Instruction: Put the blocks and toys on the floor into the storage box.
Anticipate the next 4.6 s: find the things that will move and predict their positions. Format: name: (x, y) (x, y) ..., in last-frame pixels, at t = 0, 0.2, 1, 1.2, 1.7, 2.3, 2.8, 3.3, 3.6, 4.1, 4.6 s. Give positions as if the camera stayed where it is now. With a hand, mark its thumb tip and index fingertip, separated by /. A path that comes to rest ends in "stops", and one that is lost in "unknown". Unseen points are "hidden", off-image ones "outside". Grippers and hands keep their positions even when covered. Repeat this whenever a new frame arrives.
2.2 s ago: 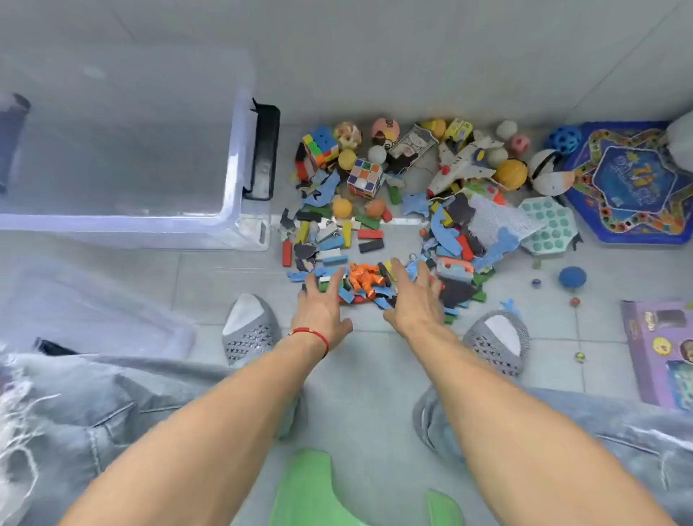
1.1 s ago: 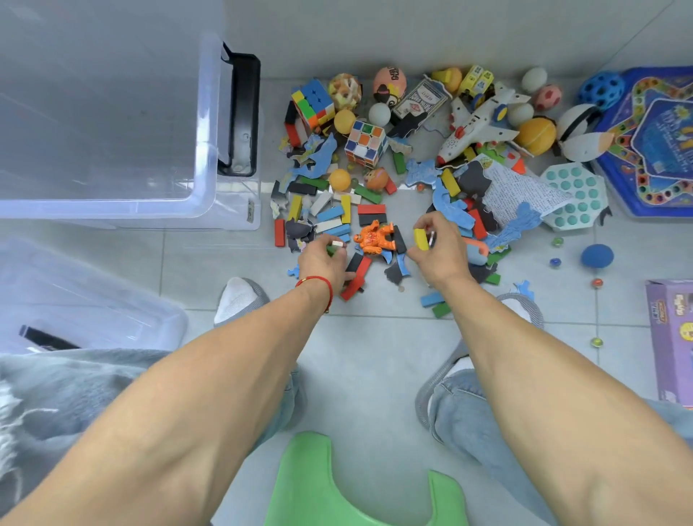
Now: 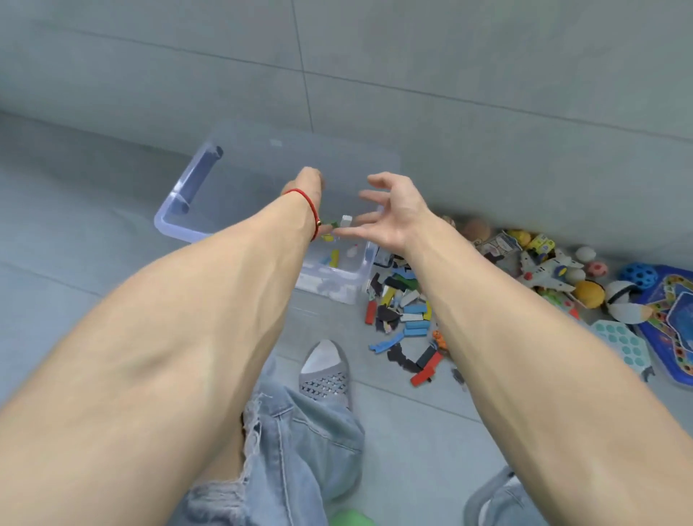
orange toy figure: (440, 339) (440, 339) (440, 339) (447, 338) (494, 353) (452, 389) (481, 379) (425, 232) (364, 192) (329, 217) (301, 237)
handful of green, white and blue blocks: (342, 222) (339, 223) (324, 227) stops
handful of red blocks and puzzle pieces: hidden hidden (427, 362) (429, 360) (422, 365) (419, 365) (432, 388) (345, 217) (306, 211) hidden hidden
left hand: (326, 187)/(320, 187) (360, 192)/(353, 191) (433, 383)/(403, 337) (428, 381)/(406, 344) (431, 370)/(401, 349) (422, 369)/(417, 360) (439, 375)/(439, 380) (361, 209)/(360, 210) (299, 167)/(297, 181) (401, 186)/(388, 189) (492, 387)/(490, 377)
right hand: (360, 185)/(351, 190) (417, 220)/(401, 225) (453, 368)/(440, 324) (456, 359)/(446, 335) (483, 360)/(492, 344) (455, 396)/(461, 377) (467, 382)/(473, 374) (406, 243)/(410, 228) (349, 167)/(346, 177) (453, 210)/(448, 218) (641, 365)/(633, 364)

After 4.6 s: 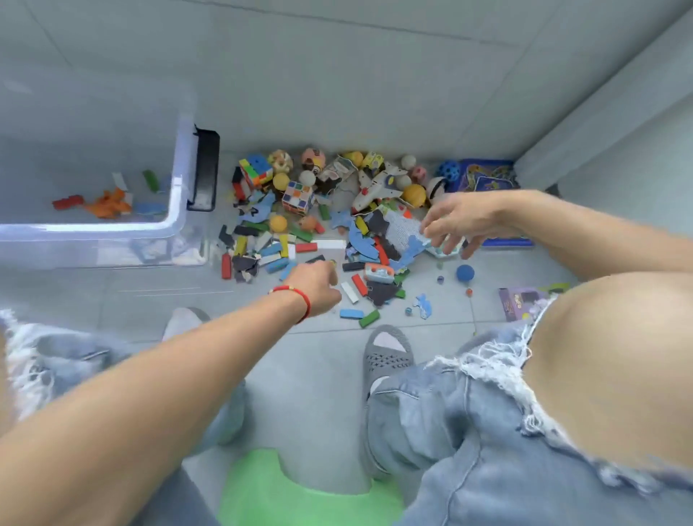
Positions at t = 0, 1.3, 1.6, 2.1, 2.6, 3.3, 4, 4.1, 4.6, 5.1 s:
light blue and coral toy: (379, 273) (379, 273) (374, 272) (379, 266) (412, 295) (375, 308) (377, 271) (376, 244) (203, 116) (144, 186)
handful of red, green and white blocks: (354, 289) (363, 284) (361, 286) (360, 289) (363, 274) (328, 262) (312, 256) (306, 235) (61, 132) hidden
left hand: (332, 291)/(333, 284) (340, 292)/(356, 279) (361, 282)/(356, 275) (350, 301)/(360, 277) (364, 280)/(356, 272) (334, 261)/(326, 269) (319, 241)/(314, 259) (316, 217)/(315, 231) (61, 127)/(70, 127) (55, 118)/(59, 133)
right hand: (428, 232)/(426, 234) (405, 284)/(401, 276) (383, 278)/(384, 263) (380, 268)/(387, 259) (409, 284)/(405, 289) (382, 312)/(390, 289) (366, 279)/(377, 279) (361, 255)/(368, 256) (143, 137)/(168, 141) (106, 78)/(131, 96)

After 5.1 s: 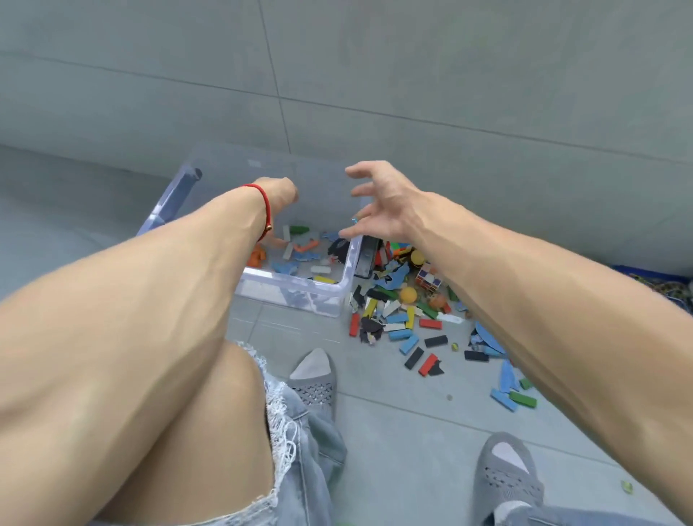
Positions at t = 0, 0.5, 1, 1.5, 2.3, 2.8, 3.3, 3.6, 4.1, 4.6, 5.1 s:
handful of red, blue and black blocks: hidden hidden (419, 356) (419, 356) (422, 355) (413, 384) (406, 362) (395, 286) hidden hidden hidden
black block and puzzle piece: hidden hidden (445, 340) (445, 340) (445, 340) (445, 340) (442, 341) (426, 260) hidden hidden hidden
left hand: (297, 200)/(290, 206) (324, 202)/(313, 204) (390, 361)/(380, 338) (402, 352)/(393, 329) (412, 365)/(411, 338) (407, 385)/(403, 359) (416, 361)/(403, 353) (398, 294)/(405, 282) (302, 206)/(300, 208) (384, 324)/(382, 317) (376, 343)/(374, 309)
right hand: (342, 177)/(346, 186) (356, 168)/(348, 185) (447, 375)/(455, 351) (455, 356)/(451, 340) (433, 372)/(441, 374) (476, 359)/(478, 371) (440, 337)/(439, 351) (417, 250)/(407, 256) (362, 194)/(364, 215) (424, 332)/(411, 306) (394, 340)/(393, 310)

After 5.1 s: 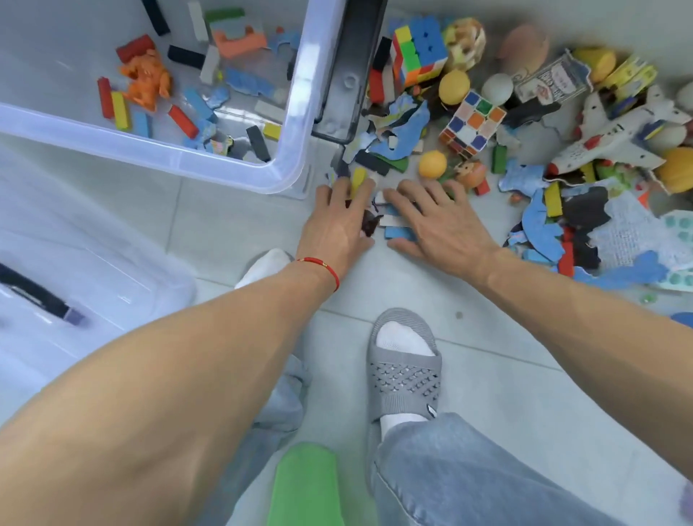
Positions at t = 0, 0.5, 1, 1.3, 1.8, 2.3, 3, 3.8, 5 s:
handful of puzzle pieces and metal rings: (369, 222) (375, 208) (377, 208) (388, 218) (418, 242) (420, 240) (410, 189) hidden hidden
handful of blue, red and yellow blocks: (395, 223) (395, 224) (410, 230) (472, 213) (492, 297) (472, 281) (449, 260) hidden hidden
handful of yellow and red blocks: hidden hidden hidden hidden (355, 187) (355, 187) (355, 187) (355, 187) (363, 202)
left hand: (364, 242)/(365, 187) (341, 226)/(353, 204) (356, 227)/(362, 212) (399, 230)/(391, 222) (405, 250)/(407, 237) (400, 241)/(405, 238) (404, 196)/(377, 188) outside (344, 214)/(355, 187)
right hand: (392, 239)/(396, 190) (395, 239)/(407, 200) (407, 236)/(400, 201) (450, 220)/(447, 203) (473, 289)/(477, 282) (455, 279)/(468, 254) (447, 254)/(464, 244) outside (379, 212)/(406, 180)

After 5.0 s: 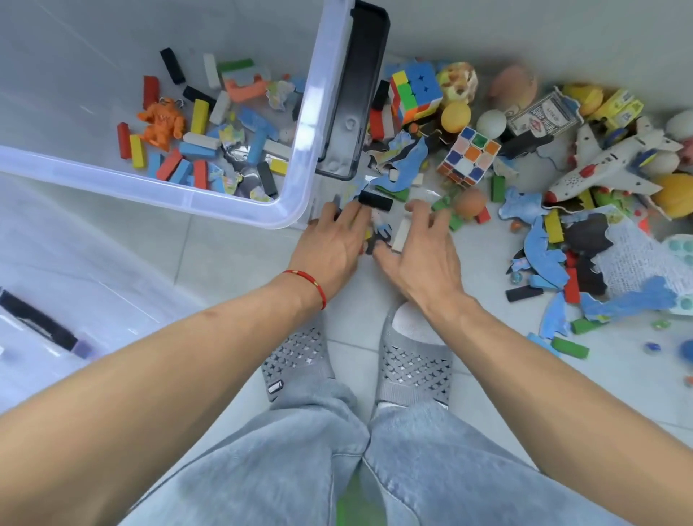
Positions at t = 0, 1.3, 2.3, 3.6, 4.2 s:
white block and small figure: (396, 233) (392, 234) (437, 241) hidden hidden
handful of yellow and red blocks: (366, 232) (355, 228) (359, 256) hidden hidden
left hand: (348, 243)/(357, 217) (336, 250)/(345, 249) (323, 258)/(336, 258) (374, 263)/(402, 254) (340, 278)/(354, 249)
right hand: (381, 241)/(408, 210) (384, 248)/(392, 231) (415, 249)/(417, 238) (463, 137)/(452, 149) (436, 227)/(482, 188)

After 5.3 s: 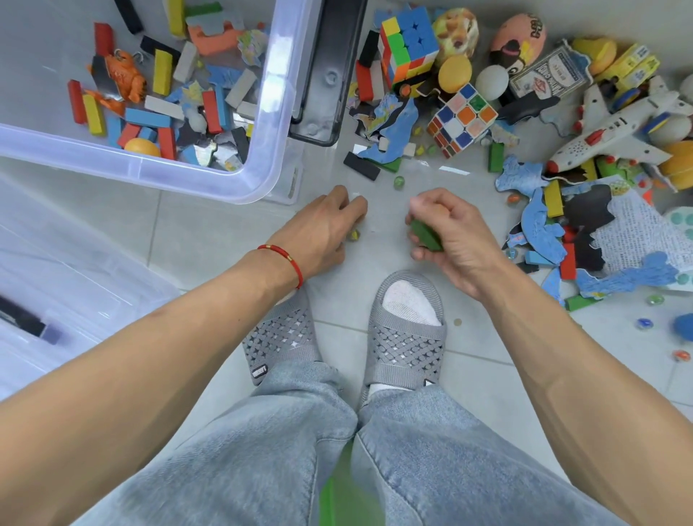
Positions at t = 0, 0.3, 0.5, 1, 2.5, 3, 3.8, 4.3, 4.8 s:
white-edged puzzle cube: (462, 120) (462, 120) (462, 120) (462, 120) (471, 109) outside outside stops
stickerless puzzle cube: (408, 43) (408, 43) (408, 43) (408, 43) (408, 43) (396, 31) (181, 35) stops
small doll head: hidden hidden hidden (416, 208) (134, 119) stops
green block: (426, 234) (365, 225) hidden hidden (163, 133) stops
dark flat puzzle piece: hidden hidden (331, 221) (347, 245) hidden hidden hidden hidden hidden
green marble: (398, 182) (398, 182) (398, 182) (398, 182) (398, 182) (398, 182) (398, 182) (381, 203) (372, 213)
yellow-green marble: hidden hidden hidden hidden hidden (415, 207) (415, 207) (456, 260) hidden
left hand: (330, 235)/(349, 218) (331, 234)/(343, 209) (335, 234)/(331, 202) (352, 226)/(368, 226) (471, 116)/(440, 86) outside outside (376, 256)/(404, 235) (376, 201)/(392, 205)
right hand: (408, 208)/(412, 210) (356, 231)/(357, 218) (360, 227)/(368, 222) (401, 206)/(401, 204) (452, 117)/(490, 90) (397, 45)/outside outside (452, 266)/(448, 254) (411, 166)/(412, 159)

